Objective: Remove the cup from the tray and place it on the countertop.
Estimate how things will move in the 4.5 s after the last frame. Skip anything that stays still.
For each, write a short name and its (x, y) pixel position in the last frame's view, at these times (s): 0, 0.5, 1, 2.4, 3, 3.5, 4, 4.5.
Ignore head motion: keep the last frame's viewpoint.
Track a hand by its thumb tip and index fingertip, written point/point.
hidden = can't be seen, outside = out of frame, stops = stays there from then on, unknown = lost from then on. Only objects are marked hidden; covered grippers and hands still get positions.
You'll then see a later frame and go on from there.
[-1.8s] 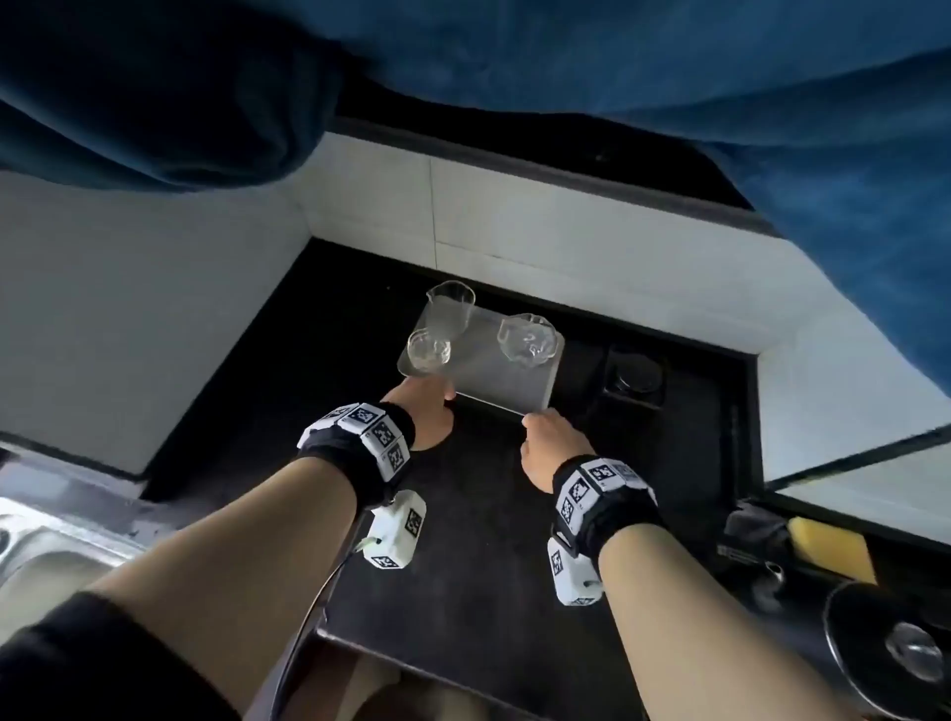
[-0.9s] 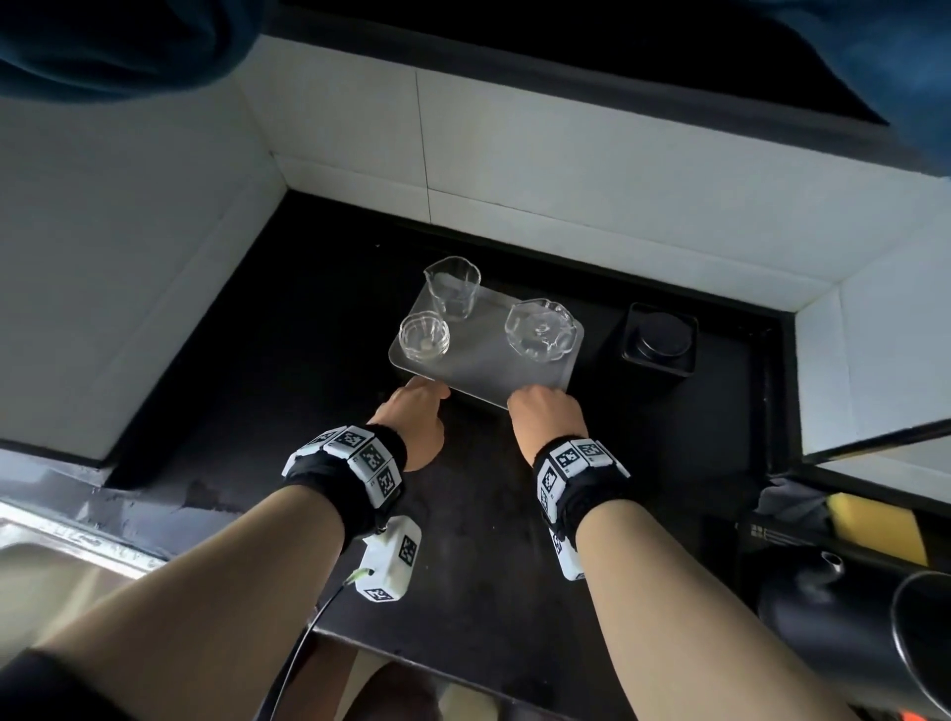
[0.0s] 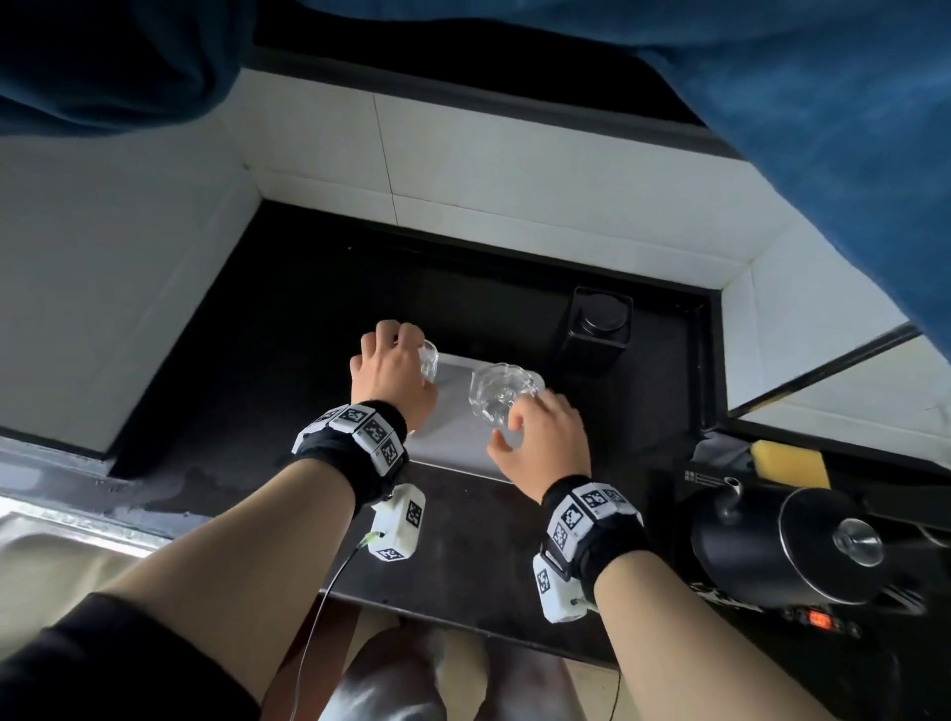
glass pitcher with spout: (422, 361) (424, 358) (410, 339) (387, 411) (508, 439) stops
wide faceted glass tea cup: (502, 395) (497, 392) (457, 367) (438, 431) (576, 466) stops
glass cup lid: (502, 389) (497, 388) (454, 358) (425, 409) hidden hidden hidden hidden
small glass teacup: (434, 285) (434, 285) (434, 285) (434, 285) (428, 342) (424, 388) (461, 351) (490, 349)
small glass teacup: hidden hidden hidden hidden hidden (419, 362) (482, 313) (529, 330)
small glass teacup: hidden hidden hidden hidden hidden (427, 379) (477, 334) (515, 353)
left hand: (425, 385)/(419, 342) (426, 385)/(418, 335) (424, 387)/(416, 330) (408, 468)/(385, 394) (394, 398)/(392, 383) (405, 406)/(414, 396) (434, 370)/(446, 348) (451, 372)/(485, 340)
right hand: (498, 436)/(516, 428) (487, 430)/(511, 355) (450, 412)/(468, 351) (452, 483)/(440, 418) (439, 393)/(434, 365) (443, 418)/(430, 378) (473, 371)/(473, 334) (518, 394)/(509, 352)

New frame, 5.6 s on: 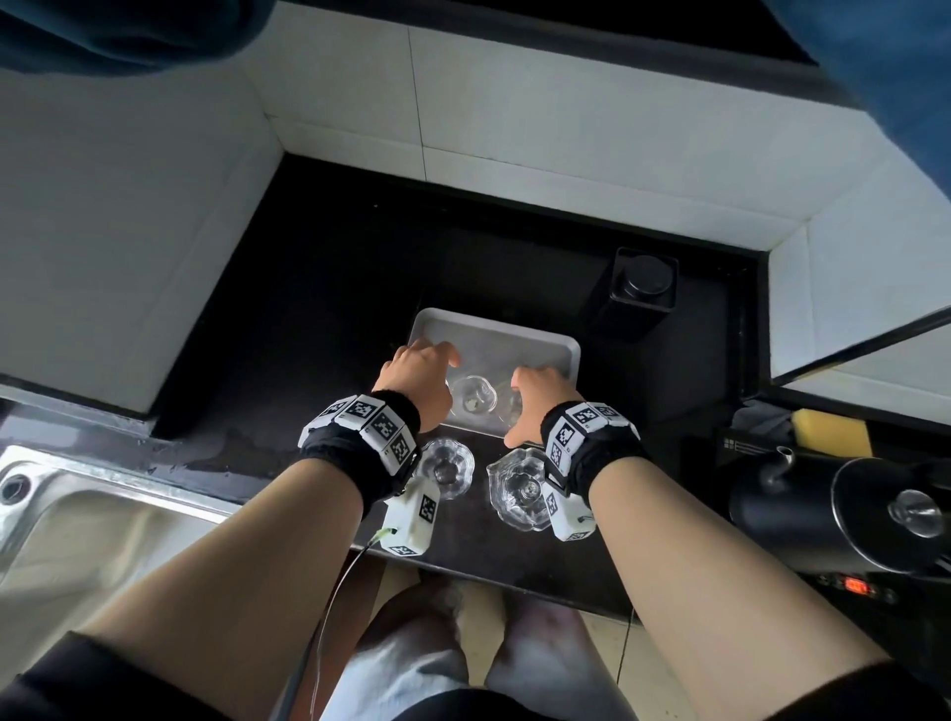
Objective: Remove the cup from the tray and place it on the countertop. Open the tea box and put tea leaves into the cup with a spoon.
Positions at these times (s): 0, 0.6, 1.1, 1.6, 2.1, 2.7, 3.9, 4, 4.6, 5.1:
glass cup lid: (522, 488) (522, 488) (522, 488) (522, 488) (522, 488) (522, 488) (522, 488) (522, 488) (457, 472) (466, 466)
small glass teacup: (513, 406) (470, 416) stops
black square tea box: (637, 291) (570, 291) (532, 305) (505, 407) (454, 459) (514, 441) stops
tea box lid: (646, 275) (579, 279) (538, 293) (511, 400) (453, 451) (451, 413) (442, 440) (441, 454) hidden hidden
left hand: (428, 382)/(455, 355) (458, 356)/(481, 354) (434, 372)/(457, 369) (445, 414)/(464, 407) (420, 475)/(435, 437) (472, 478)/(434, 414) (431, 462)/(433, 443) (431, 470)/(432, 455) (440, 492)/(422, 467) (442, 481)/(431, 460)
right hand: (510, 445)/(518, 394) (552, 311)/(581, 293) (513, 320)/(558, 294) (497, 435)/(521, 372) (443, 486)/(471, 435) (453, 409)/(457, 411) (510, 448)/(509, 442) (521, 449)/(520, 440) (532, 432)/(518, 428) (538, 433)/(524, 423)

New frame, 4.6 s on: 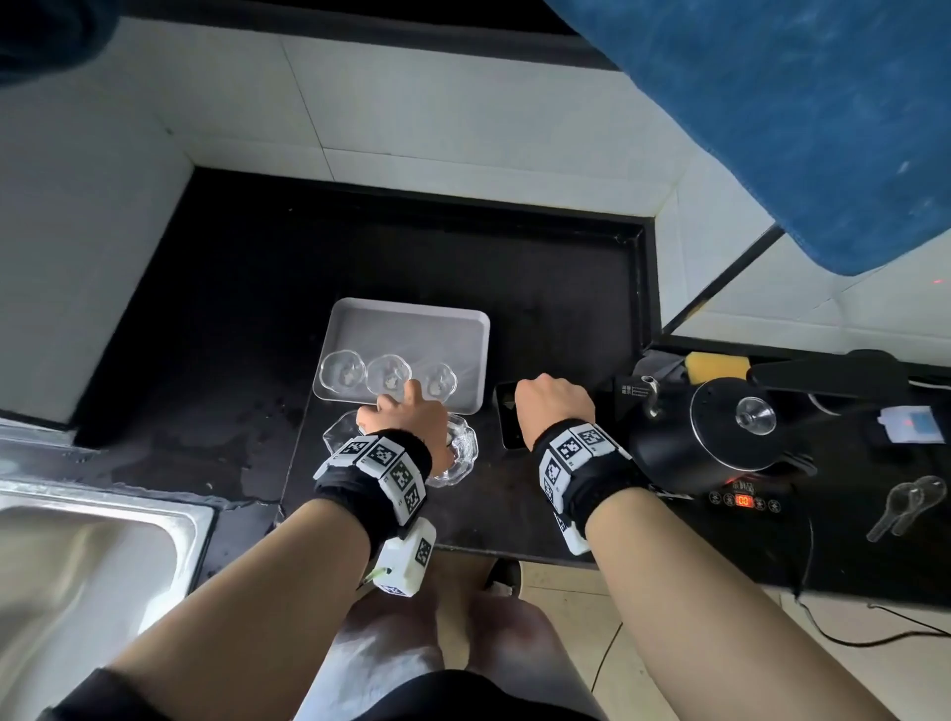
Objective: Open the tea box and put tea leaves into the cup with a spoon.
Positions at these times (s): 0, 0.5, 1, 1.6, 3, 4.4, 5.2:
glass cup lid: (453, 444) (465, 438) (491, 421) (559, 429) (358, 437) (372, 405) (450, 386)
small clear spoon: hidden hidden hidden hidden (447, 431) (449, 438) (506, 432)
left hand: (442, 461)/(427, 434) (445, 450)/(437, 428) (466, 421)/(453, 419) (514, 405)/(491, 406) (409, 396)/(398, 406) (405, 362)/(396, 366) (464, 371)/(451, 375)
right hand: (545, 409)/(531, 403) (551, 410)/(538, 398) (560, 407)/(551, 405) (581, 407)/(569, 410) (481, 433)/(473, 447) (503, 441)/(484, 456) (559, 448)/(544, 452)

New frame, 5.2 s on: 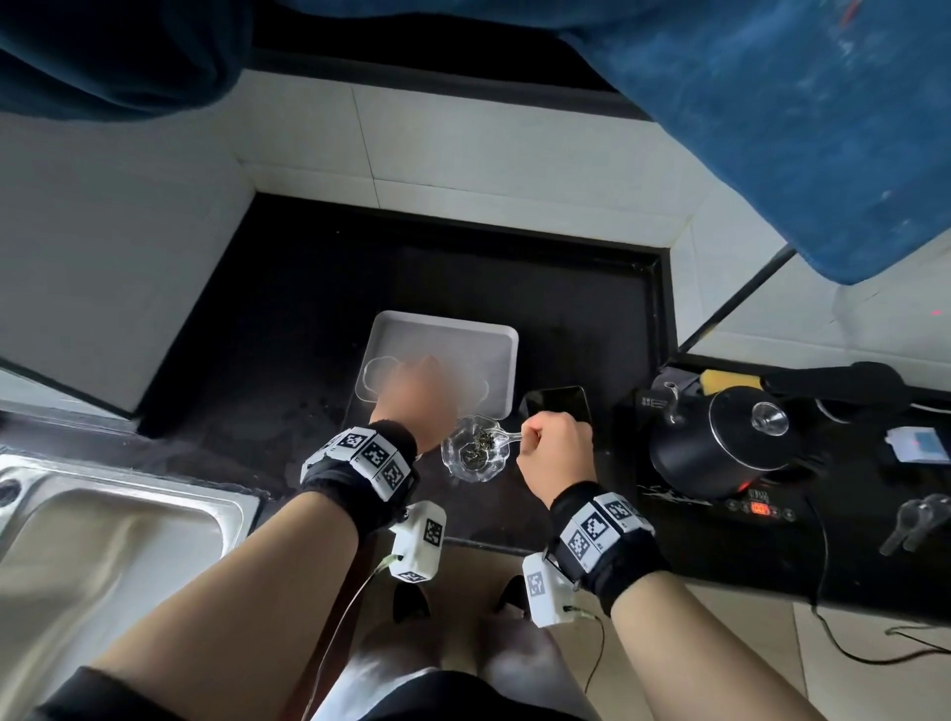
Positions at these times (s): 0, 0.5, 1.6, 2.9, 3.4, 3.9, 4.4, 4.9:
glass cup lid: (444, 381) (466, 377) (515, 402) (558, 464) (584, 470) (582, 450) (577, 445) (550, 419)
black square tea box: (554, 409) (554, 409) (554, 409) (554, 409) (554, 409) (554, 409) (556, 433) (507, 411)
tea box lid: hidden hidden hidden hidden (535, 434) (536, 417) (524, 425) (489, 403)
small clear spoon: (495, 440) (496, 430) (560, 441) hidden hidden hidden hidden hidden
left hand: (452, 384)/(441, 389) (451, 380)/(439, 385) (504, 397)/(491, 400) (554, 445)/(544, 442) (556, 441)/(535, 409) (508, 422)/(535, 406) (545, 461)/(532, 405) (482, 458)/(477, 384)
right hand: (546, 453)/(531, 457) (543, 439)/(531, 446) (592, 448)/(583, 452) (541, 478)/(549, 429) (560, 470)/(589, 456) (565, 446)/(584, 433) (560, 443)/(580, 429) (530, 418)/(552, 402)

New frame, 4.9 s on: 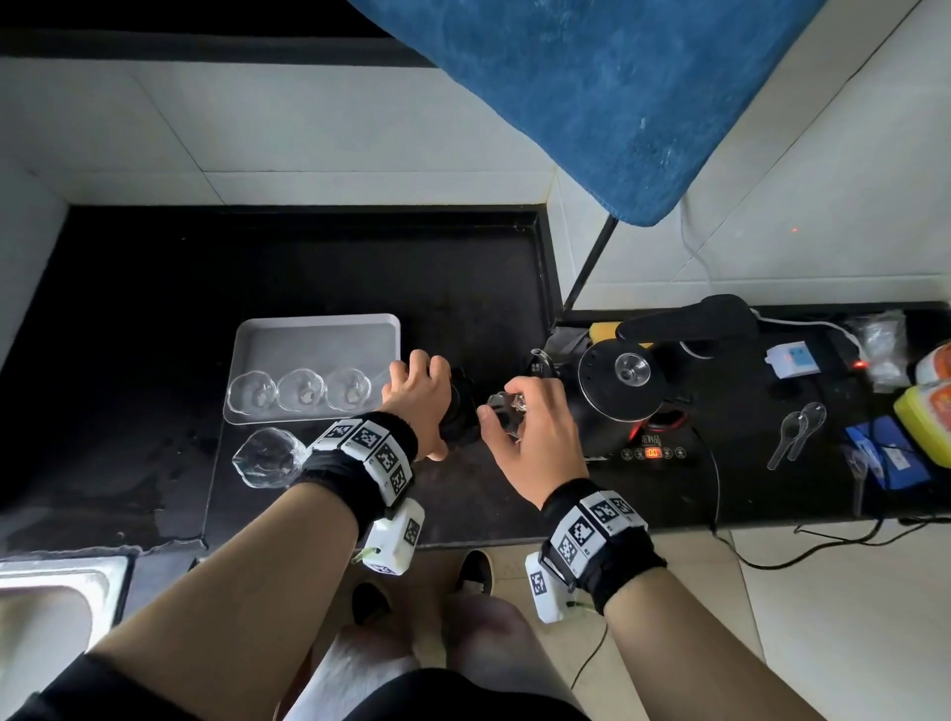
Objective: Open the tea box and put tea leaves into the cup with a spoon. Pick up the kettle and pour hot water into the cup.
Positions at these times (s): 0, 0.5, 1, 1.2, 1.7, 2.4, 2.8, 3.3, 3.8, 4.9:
glass cup lid: (505, 410) (421, 408) (462, 418) (513, 413) (624, 409) (611, 434) (573, 436) (433, 449) (348, 405) (317, 389)
black square tea box: (453, 406) (301, 425) (334, 451) (431, 446) (637, 385) (234, 607) stops
tea box lid: (452, 397) (323, 406) (348, 432) (435, 428) (628, 373) (213, 613) stops
black gooseneck kettle: (612, 392) (612, 392) (612, 392) (612, 392) (612, 392) (612, 392) (612, 392) (612, 392) (388, 496) (346, 562)
left hand: (442, 453)/(434, 378) (389, 432)/(351, 376) (424, 437)/(423, 372) (468, 440)/(469, 372) (556, 408)/(559, 332) (616, 423)/(601, 418) (575, 424)/(553, 416) (428, 439)/(412, 438) (338, 407)/(319, 414) (299, 385)/(293, 390)
right hand: (484, 411)/(507, 393) (397, 415)/(428, 388) (437, 425)/(471, 401) (494, 416)/(519, 387) (603, 412)/(628, 385) (587, 456)/(613, 386) (550, 465)/(571, 378) (541, 431)/(529, 415) (526, 404)/(510, 420) (498, 459)/(510, 491)

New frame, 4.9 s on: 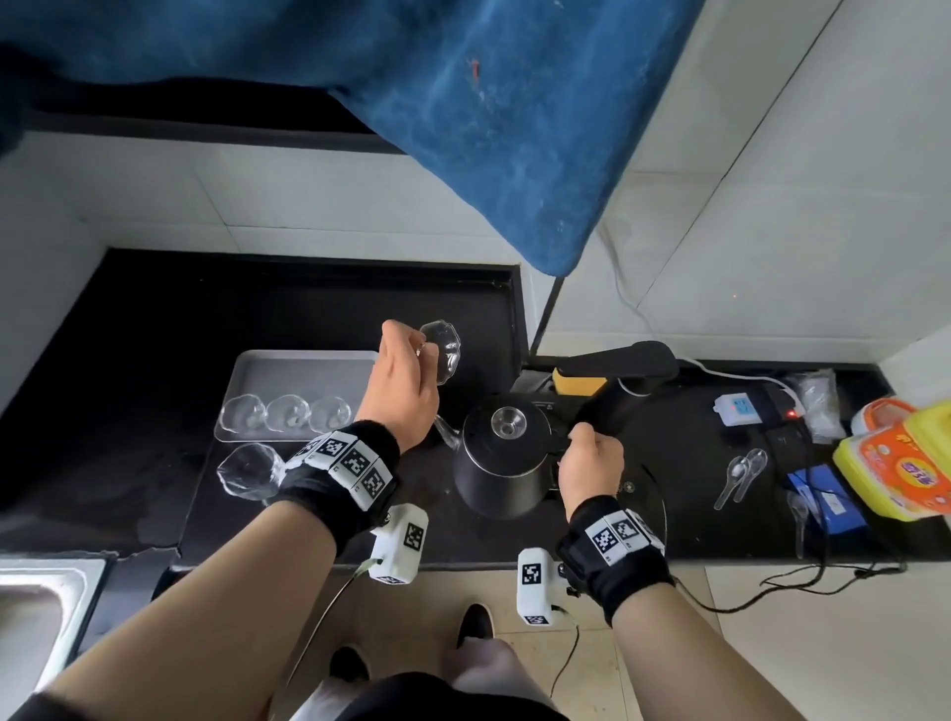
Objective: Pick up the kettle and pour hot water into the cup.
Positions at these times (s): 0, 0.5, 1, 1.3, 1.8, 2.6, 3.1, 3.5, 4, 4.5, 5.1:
glass cup lid: (438, 351) (422, 372) (422, 386) (424, 383) (430, 384) (437, 389) (439, 391) (435, 391) (429, 390) (426, 383) (493, 356)
black gooseneck kettle: (505, 455) (530, 463) (554, 473) (559, 473) (563, 471) (569, 477) (567, 474) (566, 466) (556, 452) (561, 443) (658, 419)
left hand: (426, 345)/(418, 349) (419, 372)/(409, 376) (430, 388)/(419, 395) (434, 388)/(425, 394) (444, 387)/(435, 391) (450, 391)/(440, 391) (447, 391)/(437, 392) (442, 391)/(431, 392) (435, 388)/(423, 389) (427, 383)/(417, 386) (497, 355)/(486, 358)
right hand: (573, 434)/(582, 462) (603, 442)/(594, 474) (626, 450)/(603, 479) (628, 444)/(609, 479) (630, 441)/(612, 469) (631, 442)/(612, 472) (627, 437)/(610, 465) (625, 427)/(612, 456) (615, 411)/(605, 441) (618, 404)/(608, 436) (686, 390)/(673, 426)

